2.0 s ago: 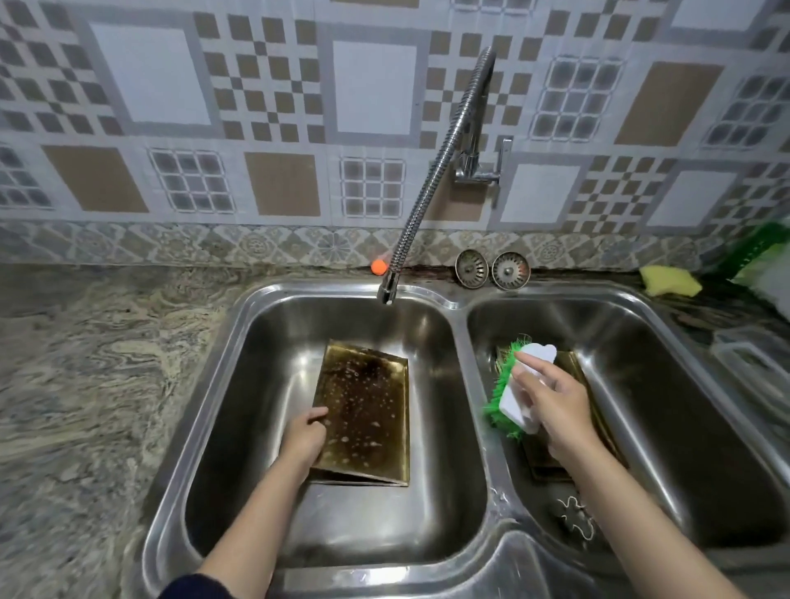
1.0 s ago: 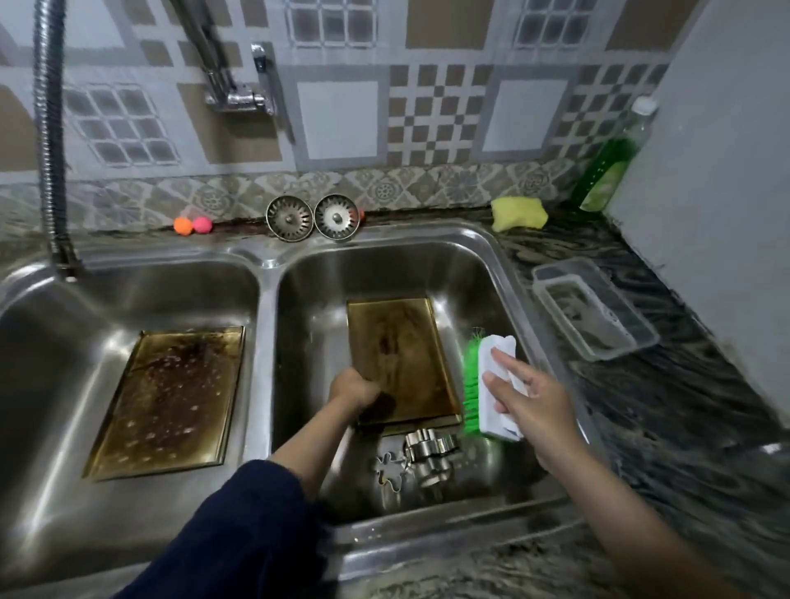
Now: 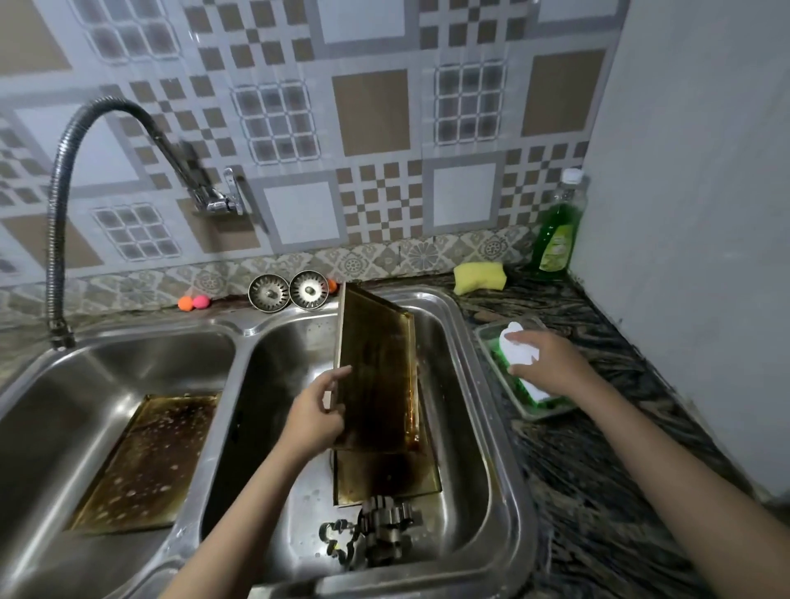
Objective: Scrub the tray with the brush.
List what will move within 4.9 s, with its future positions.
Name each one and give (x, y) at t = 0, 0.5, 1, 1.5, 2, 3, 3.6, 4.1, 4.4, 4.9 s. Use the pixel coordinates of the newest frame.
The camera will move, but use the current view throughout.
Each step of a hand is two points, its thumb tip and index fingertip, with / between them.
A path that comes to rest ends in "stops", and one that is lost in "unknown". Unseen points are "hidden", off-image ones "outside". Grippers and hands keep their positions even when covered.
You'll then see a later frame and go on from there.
white scrub brush with green bristles: (520, 361) (504, 337) (399, 334) (369, 340) (424, 323) (354, 332) (360, 362) (388, 319) (366, 395) (388, 400)
stained golden baking tray: (377, 369) (361, 347) (384, 395) (378, 383) (363, 382) (350, 372) (310, 351) (364, 382) (314, 367) (301, 369)
left hand: (340, 412)/(355, 370) (337, 409)/(345, 363) (360, 438)/(357, 395) (356, 427)/(356, 392) (349, 427)/(347, 391) (347, 411)/(346, 373) (325, 402)/(314, 361) (348, 430)/(350, 386) (312, 415)/(305, 374) (288, 419)/(282, 380)
right hand: (509, 369)/(505, 337) (495, 337)/(506, 290) (387, 329)/(402, 291) (364, 338)/(369, 292) (415, 313)/(432, 279) (345, 323)/(363, 283) (352, 357)/(362, 311) (377, 310)/(393, 272) (357, 396)/(364, 347) (372, 396)/(379, 344)

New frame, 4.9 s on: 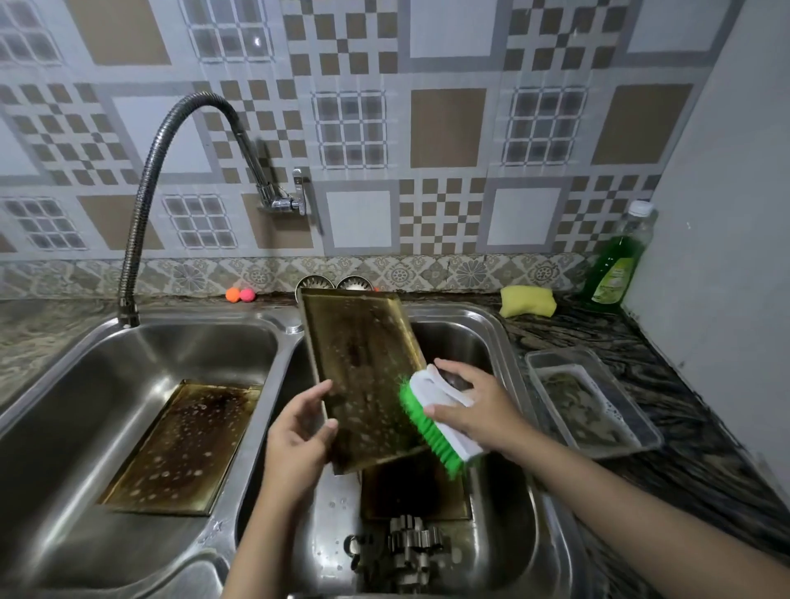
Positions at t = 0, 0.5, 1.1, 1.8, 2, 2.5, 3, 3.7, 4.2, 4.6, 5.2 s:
white scrub brush with green bristles: (437, 417) (475, 375) (466, 385) (459, 351) (410, 358) (435, 413) (392, 416) (414, 459) (397, 408) (349, 508) (228, 308)
stained golden baking tray: (369, 377) (400, 383) (410, 397) (450, 438) (447, 438) (387, 395) (398, 380) (375, 382) (419, 417) (320, 410) (180, 399)
left hand: (336, 424)/(335, 384) (341, 438)/(344, 397) (432, 392)/(441, 381) (418, 457)/(418, 409) (410, 448)/(406, 408) (352, 430)/(348, 389) (376, 412)/(362, 372) (348, 407)/(340, 366) (386, 434)/(377, 395) (296, 436)/(290, 395) (176, 417)/(166, 379)
right hand: (422, 412)/(431, 359) (446, 401)/(441, 371) (440, 411)/(436, 386) (448, 341)/(467, 303) (401, 355)/(408, 303) (428, 413)/(435, 361) (383, 421)/(396, 357) (402, 462)/(418, 402) (387, 398)/(404, 347) (339, 499)/(348, 435) (166, 332)/(175, 312)

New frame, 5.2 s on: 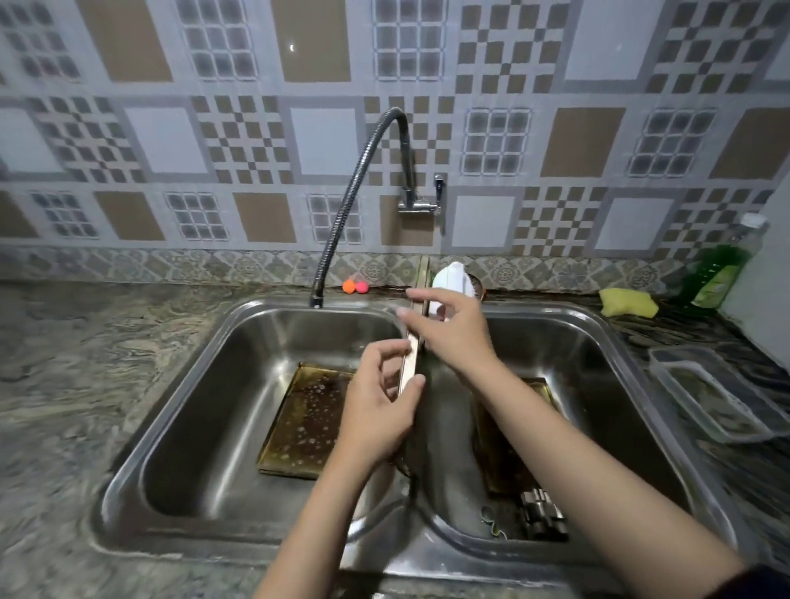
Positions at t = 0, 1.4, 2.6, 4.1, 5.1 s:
white scrub brush with green bristles: (452, 290) (446, 369) (696, 400) (538, 367) (560, 316)
stained golden baking tray: (415, 364) (317, 412) (321, 417) stops
stained golden baking tray: (510, 438) (510, 438) (537, 422) (563, 382) (568, 378)
left hand: (420, 378)/(412, 346) (293, 399)/(309, 387) (504, 445)/(498, 426) (495, 393)/(512, 364) (492, 375)/(507, 360)
right hand: (399, 308)/(402, 292) (446, 358)/(442, 357) (694, 389)/(692, 385) (534, 363)/(544, 327) (548, 315)/(570, 278)

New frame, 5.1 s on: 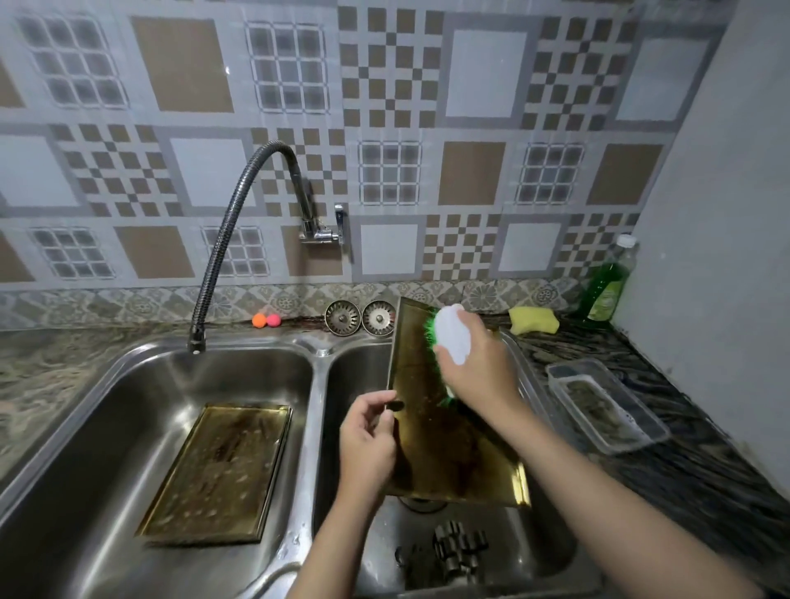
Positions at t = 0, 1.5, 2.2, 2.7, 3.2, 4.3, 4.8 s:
white scrub brush with green bristles: (449, 346) (405, 345) (386, 404) (491, 394) (475, 414) (446, 351) (451, 364)
stained golden baking tray: (453, 410) (418, 371) (397, 364) (383, 409) (415, 428) (429, 436) (396, 405)
left hand: (386, 412)/(397, 396) (380, 393)/(383, 375) (362, 396)/(362, 377) (328, 436)/(329, 416) (361, 421)/(369, 412) (396, 443)/(390, 416) (375, 416)/(368, 387)
right hand: (436, 346)/(457, 307) (395, 339)/(415, 310) (374, 407)/(393, 367) (453, 427)/(452, 402) (455, 438)/(445, 421) (433, 346)/(455, 306) (437, 360)/(465, 322)

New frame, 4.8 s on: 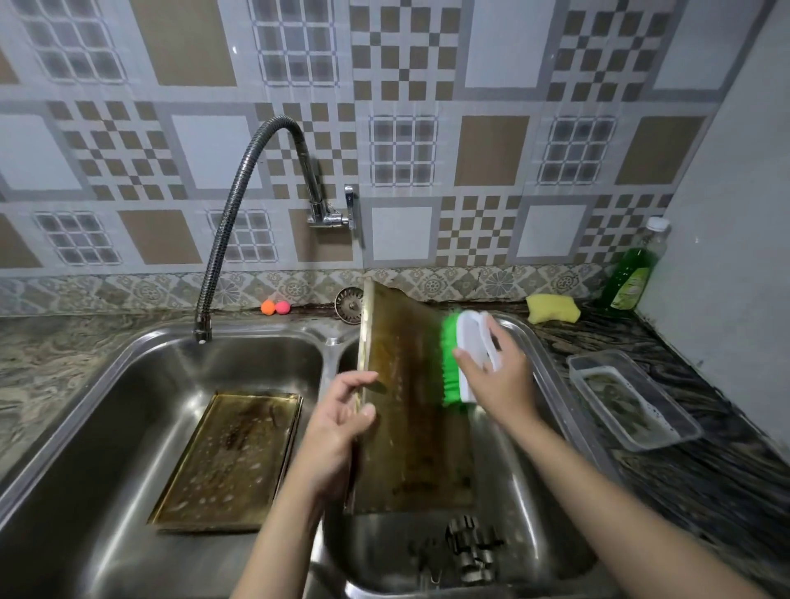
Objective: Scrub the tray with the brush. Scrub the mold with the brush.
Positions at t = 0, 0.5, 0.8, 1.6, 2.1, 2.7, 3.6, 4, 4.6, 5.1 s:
white scrub brush with green bristles: (468, 357) (422, 441) (410, 343) (328, 345) (369, 392) (432, 422) (612, 392) (627, 384) (534, 416) (465, 437)
stained golden baking tray: (411, 401) (364, 399) (377, 420) (264, 454) (215, 455) (228, 455) stops
gingerbread-man metal mold: (427, 562) (427, 562) (427, 562) (427, 562) (427, 562) (427, 562) (434, 476) (457, 457) (471, 456) (434, 459)
left hand: (389, 414)/(380, 381) (357, 405)/(351, 381) (385, 427)/(387, 403) (198, 485)/(215, 459) (153, 451)/(178, 436) (337, 420)/(341, 405) (450, 500)/(441, 468) (469, 458)/(467, 447) (477, 450)/(483, 442) (440, 453)/(447, 442)
right hand: (454, 352)/(484, 312) (406, 440)/(425, 377) (374, 359)/(365, 333) (303, 362)/(298, 343) (358, 386)/(355, 379) (425, 412)/(432, 398) (606, 384)/(611, 357) (613, 378)/(627, 353) (527, 410)/(539, 379) (461, 432)/(475, 409)

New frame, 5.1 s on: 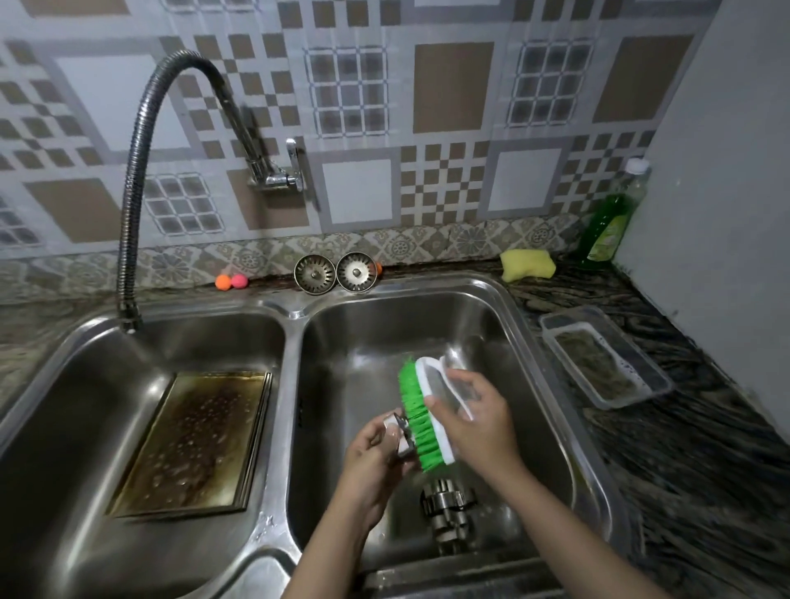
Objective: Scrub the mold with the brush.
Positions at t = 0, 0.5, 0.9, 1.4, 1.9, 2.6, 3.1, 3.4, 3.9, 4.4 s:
white scrub brush with green bristles: (430, 411) (449, 400) (429, 436) (423, 435) (427, 430) (444, 489) (469, 461) (490, 450) (504, 465) (596, 343)
gingerbread-man metal mold: (400, 435) (411, 439) (402, 426) (397, 436) (397, 433) (241, 506) (224, 536) stops
fluted metal mold: (446, 498) (446, 498) (446, 498) (446, 498) (446, 498) (446, 498) (446, 498) (446, 498) (448, 487) (441, 444)
left hand: (405, 429)/(412, 416) (418, 445)/(409, 412) (409, 424)/(410, 411) (406, 425)/(412, 414) (401, 431)/(408, 422) (233, 529)/(253, 496) (258, 437)/(270, 411) (433, 473)/(436, 451) (438, 494)/(434, 491) (453, 465)/(454, 414)
right hand: (426, 406)/(441, 381) (442, 394)/(454, 367) (438, 414)/(446, 402) (420, 425)/(434, 394) (418, 423)/(434, 397) (433, 483)/(445, 455) (460, 453)/(476, 424) (485, 444)/(501, 418) (500, 455)/(517, 430) (585, 336)/(612, 314)

